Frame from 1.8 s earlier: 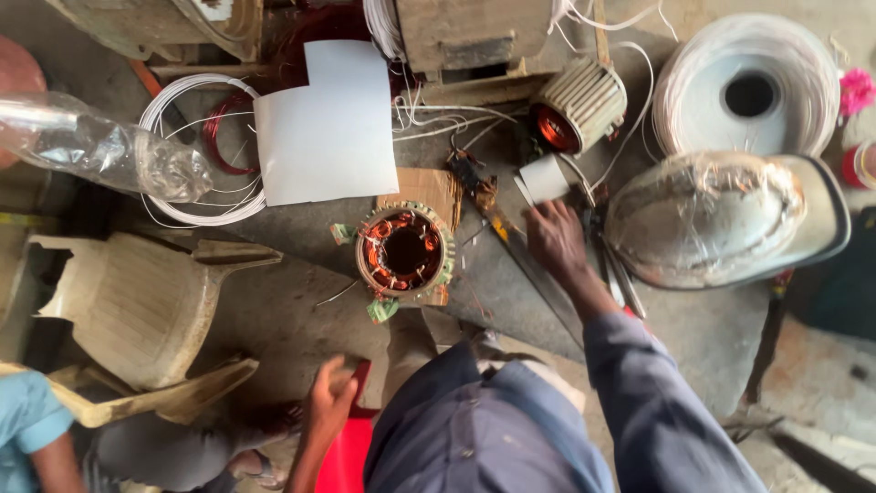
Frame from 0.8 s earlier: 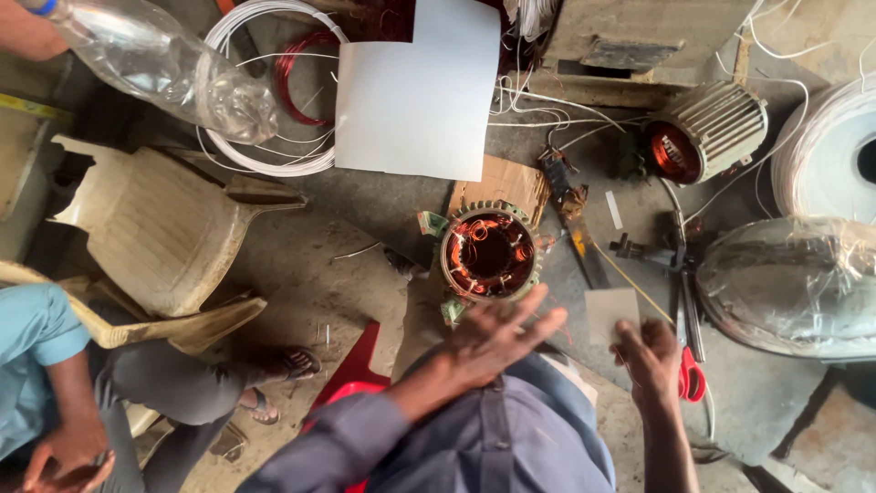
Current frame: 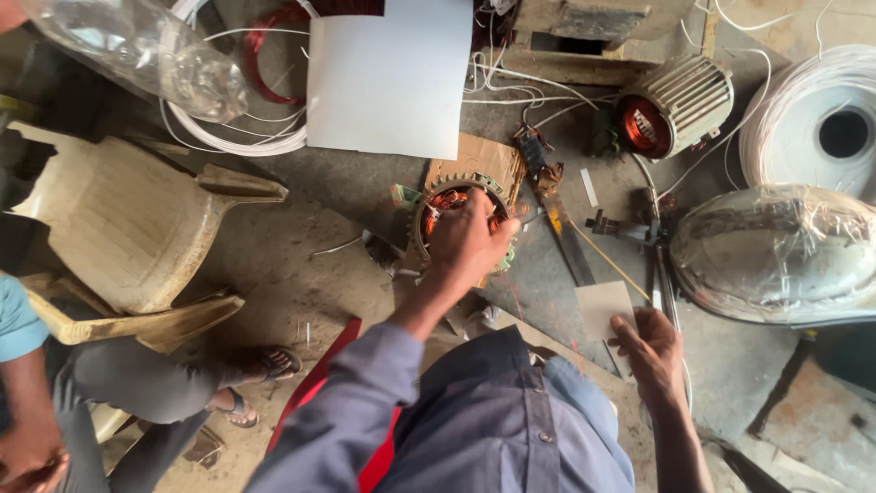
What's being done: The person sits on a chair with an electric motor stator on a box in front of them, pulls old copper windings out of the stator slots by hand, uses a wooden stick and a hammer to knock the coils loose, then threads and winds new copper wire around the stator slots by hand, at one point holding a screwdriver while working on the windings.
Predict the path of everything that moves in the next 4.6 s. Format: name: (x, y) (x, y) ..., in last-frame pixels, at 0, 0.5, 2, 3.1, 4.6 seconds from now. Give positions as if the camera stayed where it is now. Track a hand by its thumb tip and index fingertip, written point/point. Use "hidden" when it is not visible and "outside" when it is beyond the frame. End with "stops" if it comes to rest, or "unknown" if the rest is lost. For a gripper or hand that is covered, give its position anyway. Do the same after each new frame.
green motor stator with copper windings: (463, 223) (459, 214) (461, 202) (451, 195) (466, 188)
small white insulation paper piece: (605, 312) (602, 305) (516, 215) (509, 287) (486, 224)
left hand: (510, 220)/(485, 206) (465, 226)/(461, 216) (473, 223)/(474, 219) (435, 280)/(427, 256) (462, 219)/(476, 218)
right hand: (616, 317)/(619, 313) (613, 315)/(617, 312) (514, 227)/(523, 251) (502, 296)/(489, 316) (515, 208)/(496, 207)

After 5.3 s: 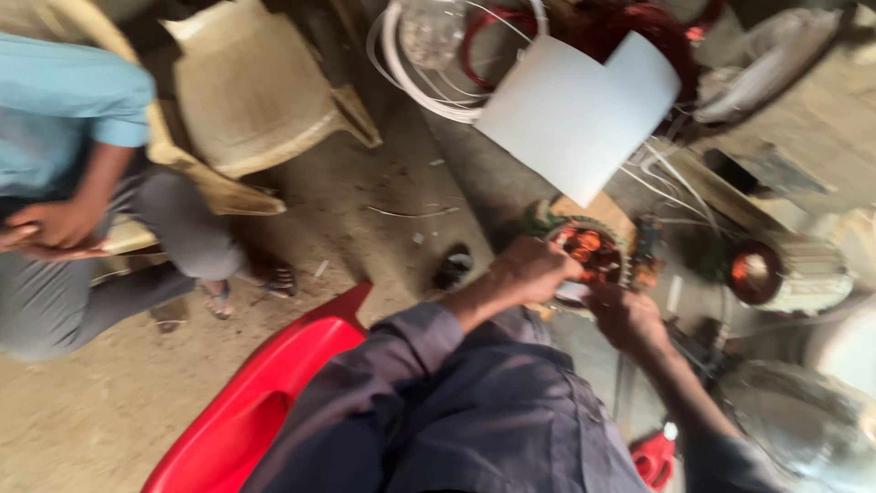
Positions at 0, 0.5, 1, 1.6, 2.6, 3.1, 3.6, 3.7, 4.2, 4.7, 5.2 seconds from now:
green motor stator with copper windings: (582, 253) (580, 259) (581, 256) (582, 261) (586, 266) (580, 264) (580, 264) (579, 264) (573, 266) (574, 266) (565, 268)
long flat metal blade tool with wrapped handle: (641, 274) (641, 274) (641, 274) (641, 274) (766, 355) (852, 410) (772, 321) (773, 317) (746, 269) (724, 230) (636, 228)
left hand: (557, 277)/(570, 279) (557, 270)/(565, 267) (558, 317)/(559, 312) (573, 324)/(567, 321) (579, 324)/(577, 312) (580, 310)/(571, 312) (568, 337)/(574, 285) (568, 340)/(577, 277) (572, 305)/(598, 285) (569, 309)/(577, 299) (567, 303)/(571, 287)
right hand: (594, 305)/(587, 294) (586, 307)/(583, 304) (609, 329)/(594, 307) (642, 374)/(654, 360) (687, 425)/(679, 435) (869, 390)/(780, 373) (697, 280)/(669, 300) (719, 280)/(671, 295) (647, 220)/(638, 237) (639, 242)/(628, 275) (588, 245)/(583, 259)

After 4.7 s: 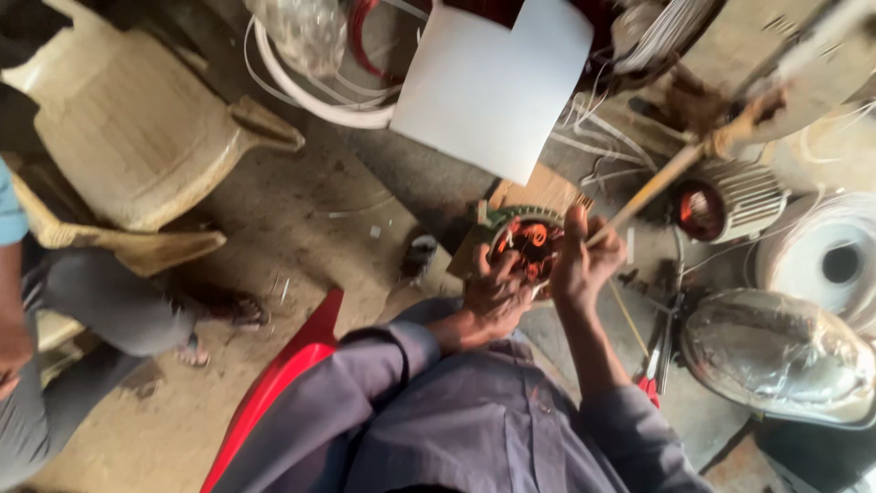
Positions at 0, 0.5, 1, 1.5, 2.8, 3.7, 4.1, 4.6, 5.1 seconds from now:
long flat metal blade tool with wrapped handle: (664, 178) (581, 198) (724, 253) (771, 419) (789, 483) (816, 443) (823, 438) (818, 373) (777, 350)
left hand: (532, 291)/(538, 278) (530, 281)/(530, 264) (513, 302)/(534, 280) (497, 316)/(508, 304) (438, 290)/(499, 224) (457, 323)/(455, 242) (482, 312)/(504, 234) (516, 327)/(523, 288) (528, 304)/(525, 302)
right hand: (584, 217)/(581, 251) (534, 234)/(533, 248) (580, 236)/(573, 264) (656, 324)/(633, 350) (666, 401)/(641, 416) (698, 395)/(657, 394) (692, 374)/(666, 391) (690, 313)/(671, 332) (656, 294)/(649, 316)

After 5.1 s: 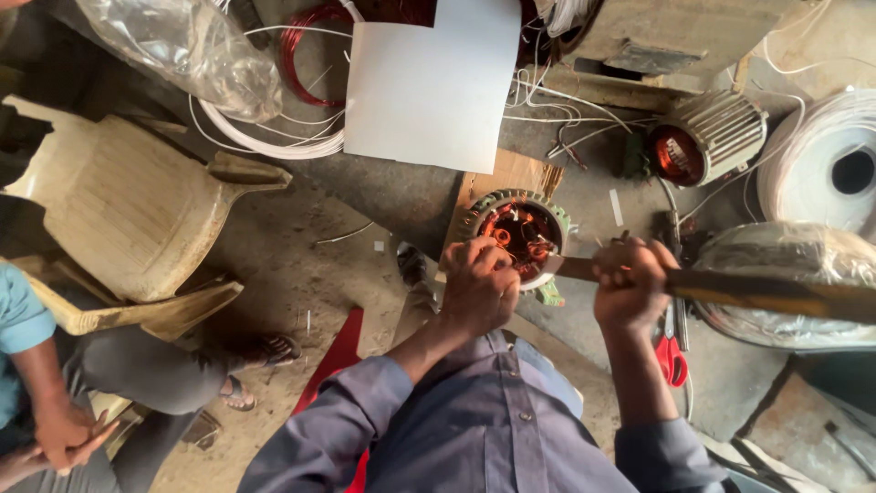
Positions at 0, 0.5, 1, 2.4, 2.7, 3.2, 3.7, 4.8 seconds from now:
green motor stator with copper windings: (516, 241) (514, 234) (503, 241) (515, 231) (515, 235) (513, 242) (507, 241) (483, 232)
long flat metal blade tool with wrapped handle: (746, 290) (731, 280) (604, 135) (653, 167) (723, 237) (681, 292) (656, 194) (724, 345)
left hand: (518, 288)/(514, 287) (524, 265)/(517, 264) (517, 318)/(519, 262) (519, 295)/(527, 256) (506, 290)/(509, 258) (524, 161)/(533, 160) (500, 204)/(510, 181) (513, 205)/(498, 201)
right hand: (638, 251)/(638, 274) (602, 244)/(602, 267) (542, 197)/(552, 224) (555, 229)/(550, 231) (614, 227)/(607, 241) (620, 303)/(600, 319) (618, 215)/(595, 238) (684, 357)/(665, 369)

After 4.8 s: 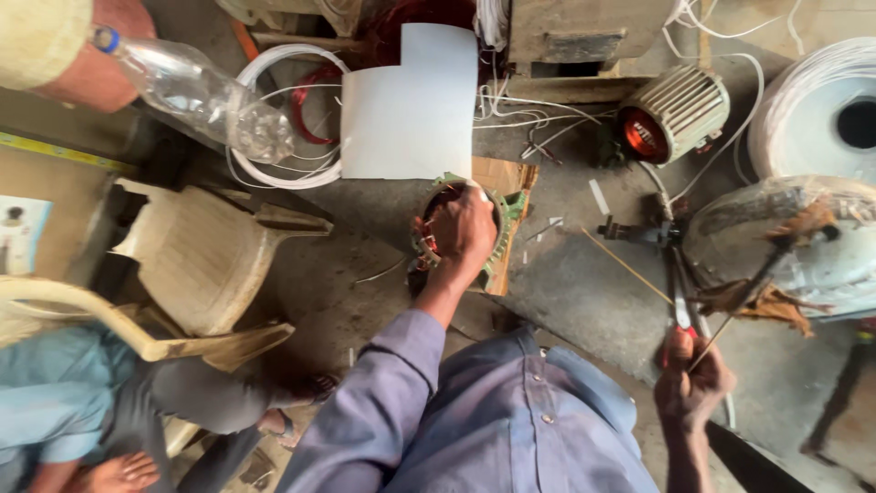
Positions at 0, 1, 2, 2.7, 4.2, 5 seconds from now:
long flat metal blade tool with wrapped handle: (728, 318) (670, 332) (622, 383) (644, 322) (650, 315) (672, 280)
left hand: (490, 202)/(478, 202) (450, 269)/(476, 259) (482, 269)/(485, 264) (490, 237)/(504, 235) (473, 278)/(482, 281) (484, 248)/(476, 244)
right hand: (684, 334)/(671, 354) (618, 349)/(613, 373) (559, 376)/(551, 393) (588, 347)/(584, 371) (595, 341)/(592, 364) (630, 257)/(600, 278)

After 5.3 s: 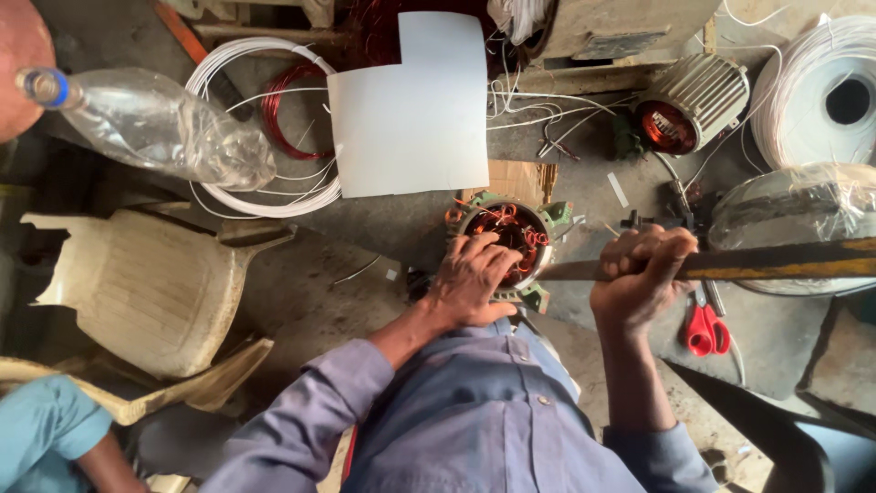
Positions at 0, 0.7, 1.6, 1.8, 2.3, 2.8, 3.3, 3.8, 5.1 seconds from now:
green motor stator with copper windings: (504, 245) (505, 240) (513, 242) (507, 242) (506, 241) (503, 245) (509, 241) (532, 250) (509, 248)
long flat metal blade tool with wrapped handle: (753, 263) (628, 148) (695, 247) (630, 163) (563, 179) (623, 263) (626, 223) (714, 226) (718, 332)
left hand: (513, 313)/(517, 257) (504, 294)/(504, 272) (487, 287)/(517, 260) (492, 283)/(530, 263) (497, 278)/(524, 256) (450, 277)/(457, 180) (481, 295)/(474, 197) (505, 211)/(515, 201) (539, 269)/(541, 275)
right hand: (684, 242)/(650, 260) (555, 191)/(561, 222) (586, 235)/(586, 253) (543, 223)/(550, 235) (511, 237)/(518, 235) (550, 319)/(575, 335) (572, 275)/(590, 276) (641, 284)/(654, 296) (641, 379)/(650, 400)

